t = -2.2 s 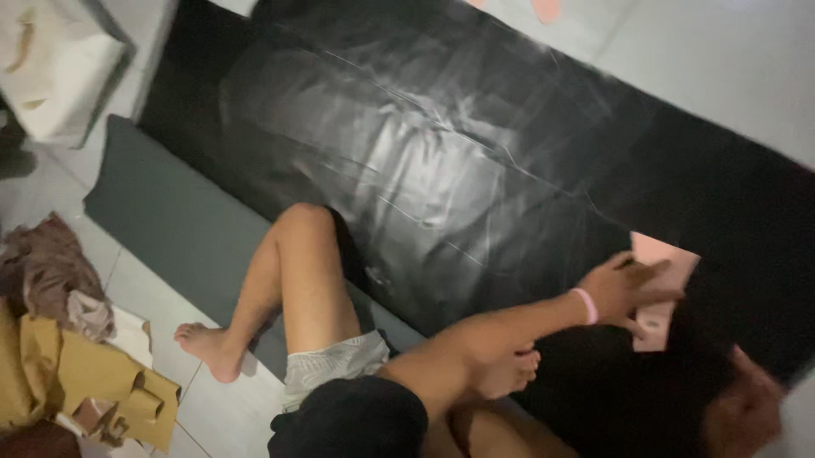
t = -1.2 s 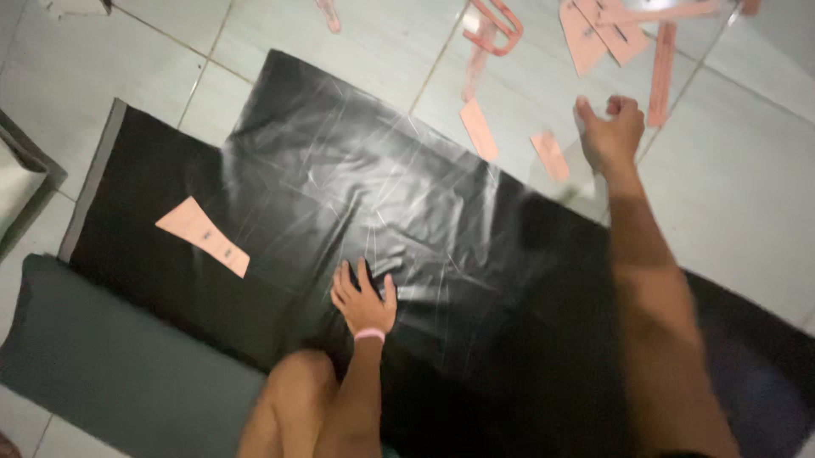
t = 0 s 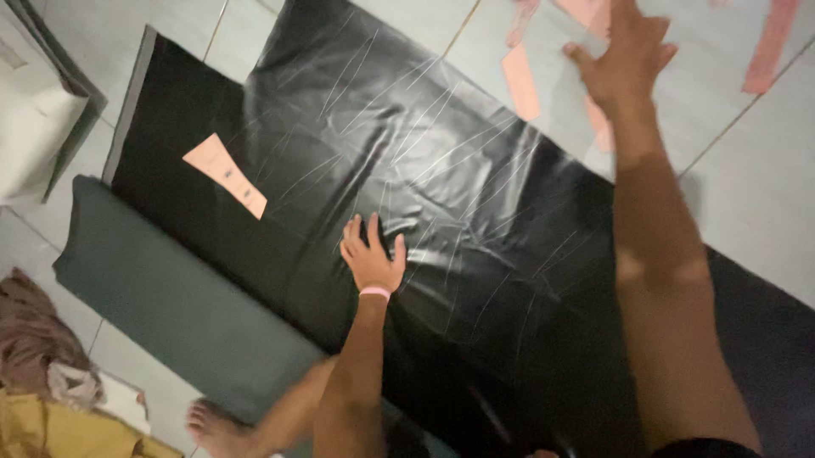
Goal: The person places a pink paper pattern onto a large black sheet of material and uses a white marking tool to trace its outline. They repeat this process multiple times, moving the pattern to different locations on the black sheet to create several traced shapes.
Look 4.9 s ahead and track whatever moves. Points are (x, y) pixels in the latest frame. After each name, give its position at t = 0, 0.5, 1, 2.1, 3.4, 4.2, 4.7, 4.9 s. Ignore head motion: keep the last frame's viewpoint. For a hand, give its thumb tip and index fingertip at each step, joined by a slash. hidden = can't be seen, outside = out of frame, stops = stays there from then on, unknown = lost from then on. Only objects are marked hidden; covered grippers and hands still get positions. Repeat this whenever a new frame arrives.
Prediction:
pink tapered paper pattern with rounded tip: (586, 13) (720, 299) outside outside (736, 454) stops
left hand: (400, 236)/(373, 215) (395, 227)/(368, 207) (407, 257)/(384, 214) outside (683, 450)/(720, 440) stops
right hand: (567, 45)/outside (684, 305)/(698, 279) outside outside outside outside outside outside

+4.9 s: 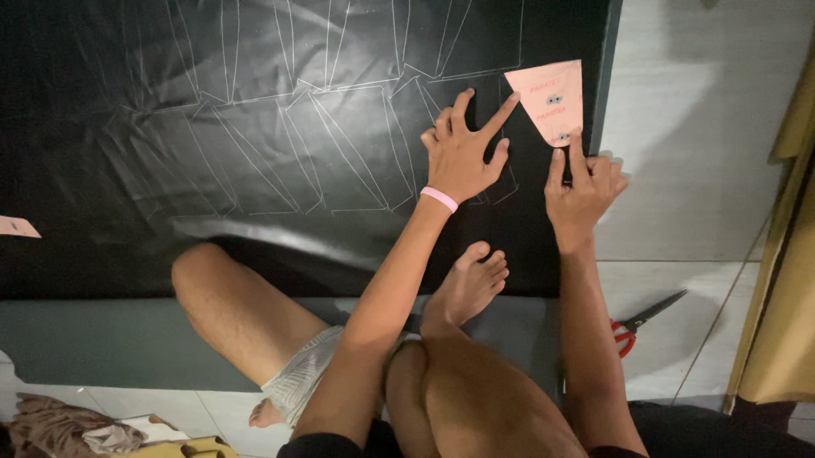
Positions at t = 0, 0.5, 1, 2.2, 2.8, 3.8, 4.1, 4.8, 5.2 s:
pink tapered paper pattern with rounded tip: (551, 98) (552, 97) (558, 98) (555, 151) (566, 174) (549, 175) (551, 173) (524, 167) (537, 164)
thin marking pen: hidden hidden (596, 175) (598, 185) (621, 209) hidden hidden hidden hidden
left hand: (502, 145)/(514, 102) (538, 140)/(523, 96) (544, 128)/(555, 93) (545, 175)/(546, 116) (552, 179)/(573, 180) (515, 178)/(534, 162) (514, 178)/(535, 161) (520, 199)/(535, 141) (514, 199)/(528, 130)
right hand: (559, 152)/(575, 131) (558, 151)/(576, 129) (574, 166)/(602, 138) (586, 173)/(600, 160) (613, 194)/(629, 186) (546, 210)/(571, 196) (548, 213)/(568, 195) (527, 215)/(536, 192) (536, 207)/(556, 185)

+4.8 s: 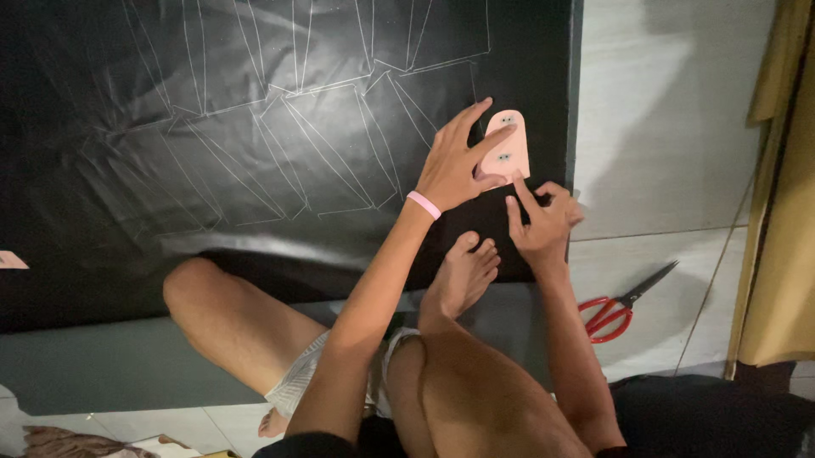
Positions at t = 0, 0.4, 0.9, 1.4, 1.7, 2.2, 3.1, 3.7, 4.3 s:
pink tapered paper pattern with rounded tip: (506, 154) (519, 149) (533, 128) (511, 127) (495, 63) (503, 26) (501, 9) (504, 16) (507, 13)
left hand: (504, 186)/(513, 127) (498, 187)/(505, 117) (492, 152)/(503, 114) (505, 140)/(510, 85) (493, 80)/(476, 68) (458, 97)/(453, 66) stops
right hand: (513, 201)/(519, 177) (521, 193)/(538, 169) (529, 176)/(554, 149) (535, 171)/(559, 143) (527, 142)/(557, 111) (521, 60)/(550, 11) (534, 53)/outside (540, 62)/(543, 30) (543, 58)/(548, 25)

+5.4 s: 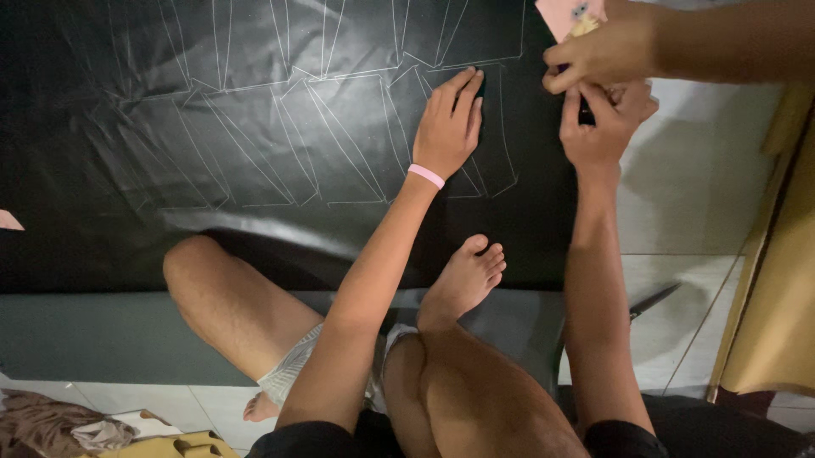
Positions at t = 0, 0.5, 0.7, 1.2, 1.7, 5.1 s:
thin marking pen: hidden (602, 105) (599, 104) (599, 99) (602, 99) (603, 56)
left hand: (480, 100)/(480, 70) (479, 99)/(479, 68) (479, 99)/(479, 70) (479, 99)/(479, 70) (478, 100)/(480, 71) (523, 4)/outside
right hand: (568, 71)/(574, 62) (585, 60)/(584, 53) (582, 61)/(585, 44) (585, 62)/(591, 36) (588, 62)/(593, 38) (600, 16)/outside

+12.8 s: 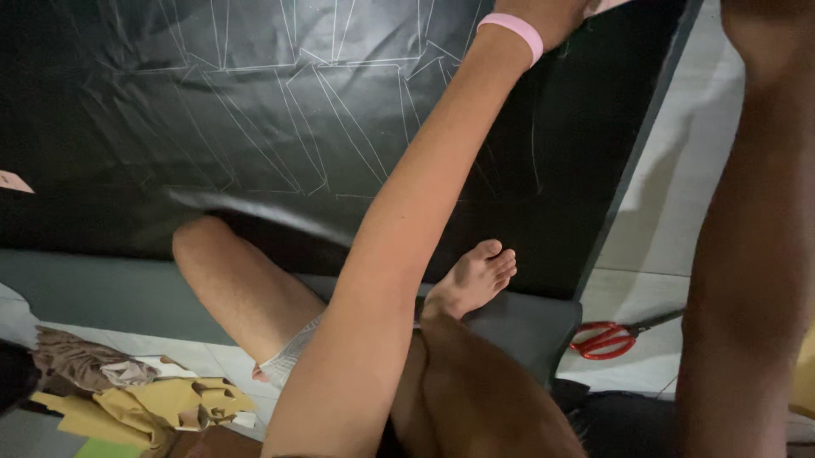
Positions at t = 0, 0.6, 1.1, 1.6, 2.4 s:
pink tapered paper pattern with rounded tip: hidden hidden (606, 43) (540, 158) (585, 77)

